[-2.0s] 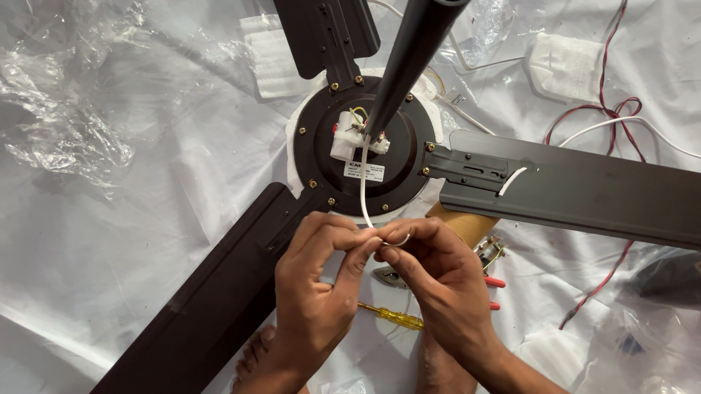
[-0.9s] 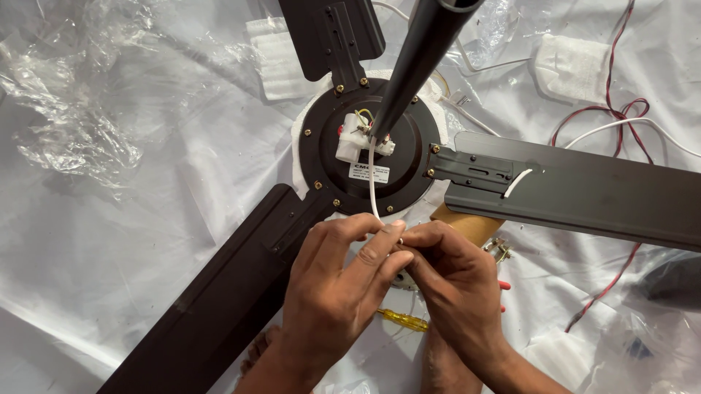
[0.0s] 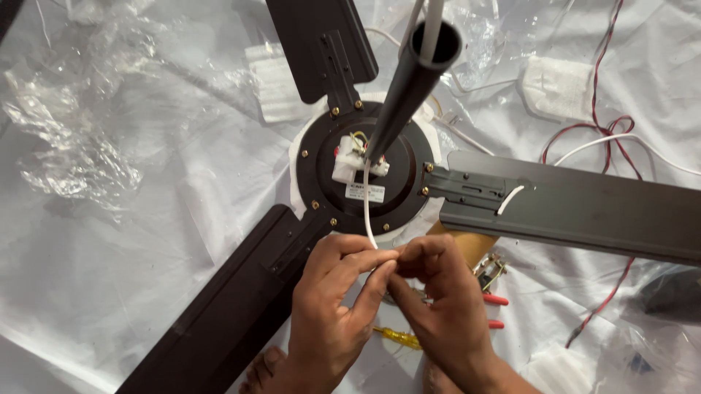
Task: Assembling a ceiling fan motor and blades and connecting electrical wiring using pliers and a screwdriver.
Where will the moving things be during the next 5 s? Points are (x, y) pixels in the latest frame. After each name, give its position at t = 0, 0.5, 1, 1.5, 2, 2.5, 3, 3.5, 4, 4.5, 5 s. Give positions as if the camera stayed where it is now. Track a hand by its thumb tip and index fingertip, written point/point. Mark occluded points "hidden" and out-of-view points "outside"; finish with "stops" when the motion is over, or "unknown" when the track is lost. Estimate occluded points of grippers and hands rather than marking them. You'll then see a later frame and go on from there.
yellow tester screwdriver: (394, 336) (394, 336) (377, 340) (434, 225) (422, 203) (425, 192) (417, 198) (413, 193) (416, 193) stops
white electrical cable: (367, 219) (352, 214) (342, 235) (342, 235) hidden hidden hidden hidden hidden hidden hidden
left hand: (392, 268)/(392, 251) (387, 272)/(377, 246) (288, 216)/(282, 193) (405, 160)/(401, 125) (401, 154)/(401, 120) stops
right hand: (390, 278)/(408, 255) (404, 273)/(410, 246) (393, 347)/(394, 327) (447, 251)/(438, 234) (432, 226)/(422, 208) (447, 208)/(428, 199) (427, 211)/(416, 201) (427, 201)/(414, 216) (427, 207)/(425, 211) (429, 213)/(427, 206) (432, 205)/(425, 202)

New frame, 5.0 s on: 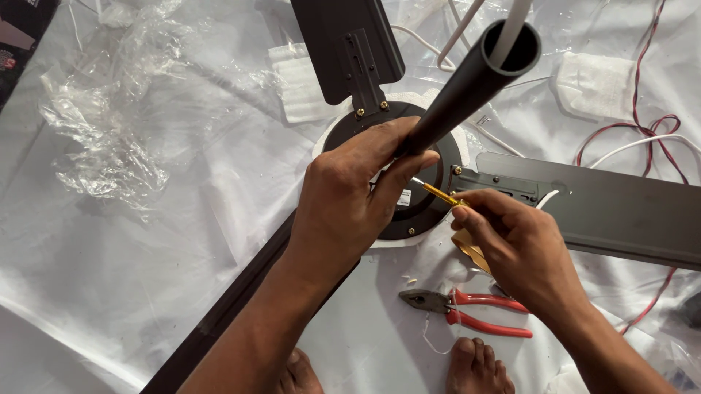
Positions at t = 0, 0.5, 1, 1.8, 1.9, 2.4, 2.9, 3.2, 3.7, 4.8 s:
right hand: (462, 211)/(454, 208) (456, 209)/(439, 209) (451, 209)/(441, 201) (440, 216)/(450, 192) (450, 216)/(450, 209) (449, 214)/(459, 207) (451, 207)/(471, 195) (460, 212)/(470, 199) (448, 218)/(455, 202) (451, 203)/(435, 217)

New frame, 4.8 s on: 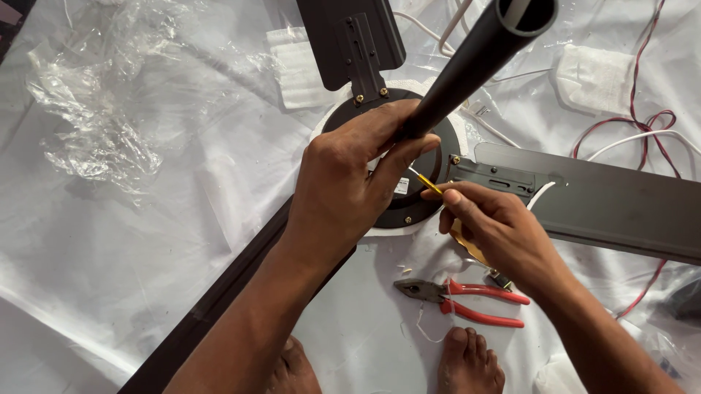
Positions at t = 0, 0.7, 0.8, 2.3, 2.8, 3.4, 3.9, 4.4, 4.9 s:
yellow tester screwdriver: (437, 190) (437, 185) (443, 190) (476, 173) (471, 174) (455, 172) (470, 175) (455, 189) (440, 182)
left hand: (434, 142)/(429, 107) (430, 144)/(426, 109) (430, 145)/(425, 109) (421, 136)/(420, 97) (418, 135)/(423, 87) (418, 128)/(418, 80) (418, 129)/(418, 84) (388, 142)/(388, 101) (305, 242)/(302, 195)
right hand: (448, 193)/(431, 208) (449, 187)/(428, 200) (441, 196)/(433, 190) (467, 180)/(476, 180) (454, 182)/(471, 181) (457, 189)/(463, 190) (449, 184)/(469, 172) (437, 199)/(451, 182) (451, 199)/(446, 174)

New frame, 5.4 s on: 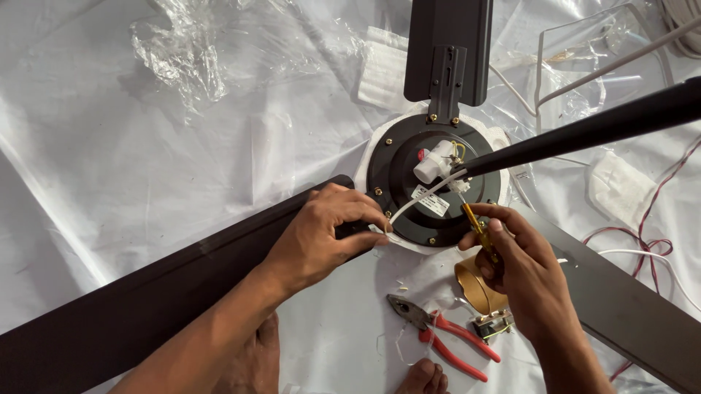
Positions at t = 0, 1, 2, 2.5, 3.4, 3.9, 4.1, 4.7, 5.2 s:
yellow tester screwdriver: (480, 230) (468, 221) (467, 221) (467, 221) (466, 220) (465, 219) (466, 219) (461, 232) (469, 228)
white electrical cable: (414, 201) (429, 194) (439, 188) (437, 193) (432, 203) (433, 204) (436, 201) (436, 214) (443, 209)
left hand: (389, 245)/(385, 234) (427, 238)/(413, 224) (441, 216)/(436, 209) (439, 207)/(431, 207) (440, 205)/(429, 209) (440, 207)/(431, 204) (442, 206)/(434, 202) (440, 218)/(430, 212) (444, 216)/(437, 207)
right hand: (496, 222)/(471, 211) (472, 233)/(461, 228) (470, 233)/(458, 228) (469, 234)/(458, 229) (468, 232)/(457, 227) (469, 232)/(458, 226) (470, 233)/(458, 226) (465, 248)/(459, 240) (473, 244)/(463, 234)

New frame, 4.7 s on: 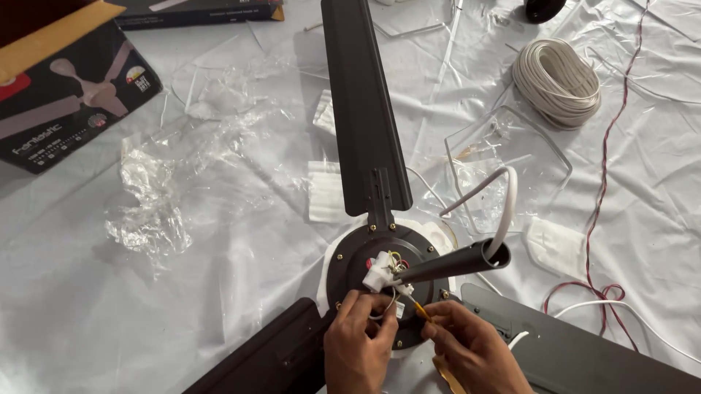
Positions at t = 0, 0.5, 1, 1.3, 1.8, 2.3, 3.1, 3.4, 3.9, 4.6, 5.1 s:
yellow tester screwdriver: (423, 313) (426, 308) (425, 308) (423, 308) (423, 305) (425, 305) (426, 303) (427, 300) stops
white electrical cable: (389, 305) (391, 301) (391, 299) (389, 300) (390, 296) (390, 298) (389, 295) (390, 293) (387, 287) (389, 291) (385, 286)
left hand: (395, 307)/(385, 304) (396, 305)/(387, 299) (394, 303)/(386, 300) (394, 302)/(388, 298) (396, 299)/(389, 296) (394, 301)/(388, 296) (393, 297)/(384, 297) (394, 295)/(389, 294) (390, 292)/(388, 289) stops
right hand: (429, 328)/(423, 320) (432, 322)/(424, 314) (431, 321)/(423, 315) (429, 317)/(421, 317) (431, 316)/(421, 317) (432, 315)/(422, 315) (433, 312)/(424, 312) (435, 311)/(426, 309) (434, 310)/(425, 305) (435, 312)/(431, 294) (437, 310)/(430, 291)

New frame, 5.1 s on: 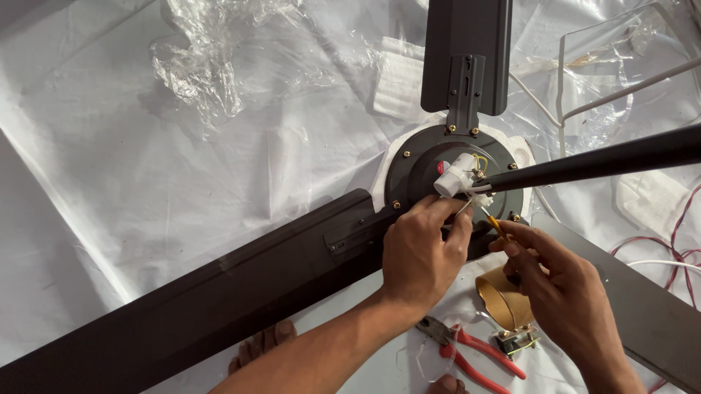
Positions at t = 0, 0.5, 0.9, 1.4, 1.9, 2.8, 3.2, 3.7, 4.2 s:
yellow tester screwdriver: (501, 231) (499, 230) (498, 231) (498, 233) (499, 235) (498, 237) (498, 238) (499, 232) (562, 186)
left hand: (468, 211)/(464, 209) (465, 207)/(458, 204) (464, 209)/(457, 204) (466, 212)/(458, 204) (464, 215)/(457, 205) (466, 210)/(458, 199) (467, 207)/(461, 196) (465, 203)/(460, 192) (466, 199)/(461, 189)
right hand: (510, 247)/(502, 225) (508, 247)/(500, 225) (504, 246)/(497, 225) (503, 246)/(498, 233) (501, 255)/(504, 235) (494, 254)/(497, 234) (504, 253)/(488, 247) (498, 250)/(490, 242) (506, 195)/(523, 174)

